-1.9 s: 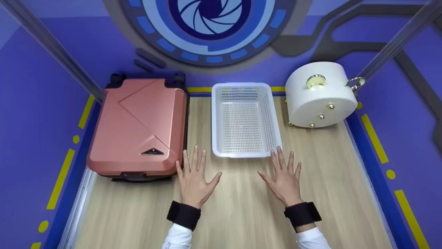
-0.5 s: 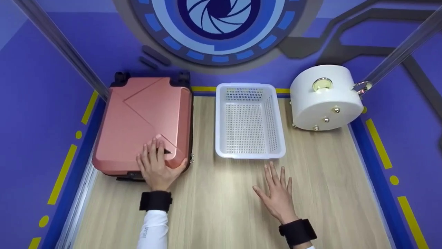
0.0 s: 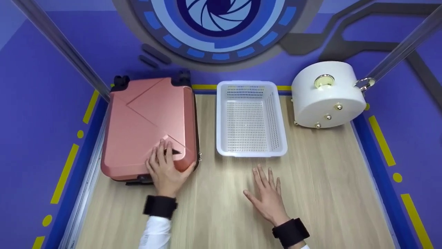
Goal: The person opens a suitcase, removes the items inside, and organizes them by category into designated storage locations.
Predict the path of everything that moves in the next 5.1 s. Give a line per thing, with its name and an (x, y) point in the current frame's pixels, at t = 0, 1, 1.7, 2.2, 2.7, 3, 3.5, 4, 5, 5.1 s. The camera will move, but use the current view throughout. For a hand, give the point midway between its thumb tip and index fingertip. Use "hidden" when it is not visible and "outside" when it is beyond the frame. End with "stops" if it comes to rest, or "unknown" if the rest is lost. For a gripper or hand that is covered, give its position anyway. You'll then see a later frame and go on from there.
pink hard-shell suitcase: (151, 127) (153, 132) (152, 136) (155, 134) (163, 136) (163, 135) (164, 134) (157, 135) (157, 131) (157, 131)
left hand: (185, 154) (175, 163) (178, 163) (183, 158) (199, 152) (196, 156) (179, 167) (183, 166) (182, 168) (181, 170)
right hand: (252, 182) (210, 163) (214, 166) (214, 174) (213, 181) (218, 176) (218, 173) (216, 168) (212, 166) (212, 166)

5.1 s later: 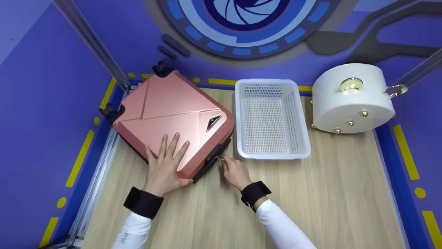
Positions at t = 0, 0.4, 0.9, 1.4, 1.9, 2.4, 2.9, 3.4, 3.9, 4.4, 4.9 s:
left hand: (193, 165) (194, 163) (197, 160) (210, 149) (201, 159) (205, 156) (214, 152) (213, 154) (194, 152) stops
right hand: (224, 163) (223, 164) (221, 167) (223, 166) (225, 163) (225, 165) (227, 170) (231, 172) (230, 168) (225, 175) (220, 180)

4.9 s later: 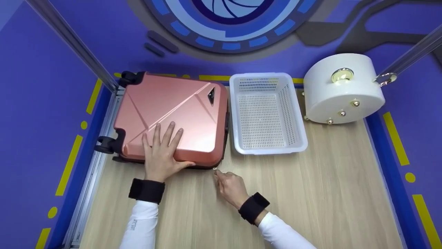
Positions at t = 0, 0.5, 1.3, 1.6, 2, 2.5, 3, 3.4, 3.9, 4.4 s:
left hand: (191, 150) (191, 150) (194, 177) (208, 179) (206, 180) (195, 181) (169, 178) (142, 176) (123, 167) (126, 175)
right hand: (218, 177) (209, 178) (207, 148) stops

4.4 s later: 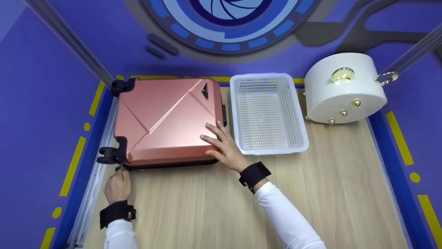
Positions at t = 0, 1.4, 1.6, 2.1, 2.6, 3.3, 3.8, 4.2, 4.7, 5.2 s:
pink hard-shell suitcase: (168, 122) (171, 114) (174, 113) (175, 112) (175, 110) (178, 109) (178, 115) stops
left hand: (128, 176) (188, 186) (198, 180) (198, 176) (188, 182) (155, 168) (170, 180) (159, 178) (140, 180) (134, 166)
right hand: (207, 147) (203, 122) (207, 113) (188, 135) (191, 137) (194, 136) (206, 137) (207, 141) stops

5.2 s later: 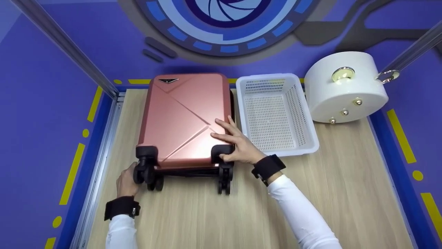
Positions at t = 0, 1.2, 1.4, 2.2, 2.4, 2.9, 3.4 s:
pink hard-shell suitcase: (186, 122) (186, 122) (186, 122) (186, 123) (187, 123) (182, 123) (172, 120)
left hand: (144, 175) (144, 149) (173, 156) (232, 171) (231, 170) (220, 173) (177, 168)
right hand: (219, 148) (227, 152) (231, 156) (239, 178) (239, 174) (235, 159) (236, 160)

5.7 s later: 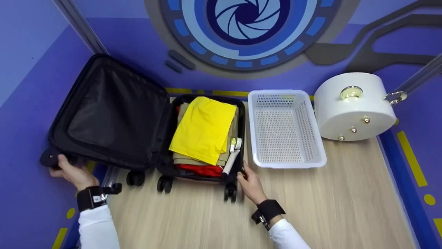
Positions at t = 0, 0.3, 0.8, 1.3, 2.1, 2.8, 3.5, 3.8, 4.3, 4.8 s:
white perforated plastic basket: (285, 129) (285, 129) (285, 129) (285, 129) (284, 130) (283, 146) stops
left hand: (62, 162) (108, 164) (209, 175) (217, 180) (258, 175) (259, 192) (235, 168) (207, 143) (186, 131) (190, 132)
right hand: (243, 168) (243, 168) (243, 168) (256, 169) (292, 169) (290, 189) (285, 178) (262, 161) (227, 143) (222, 139)

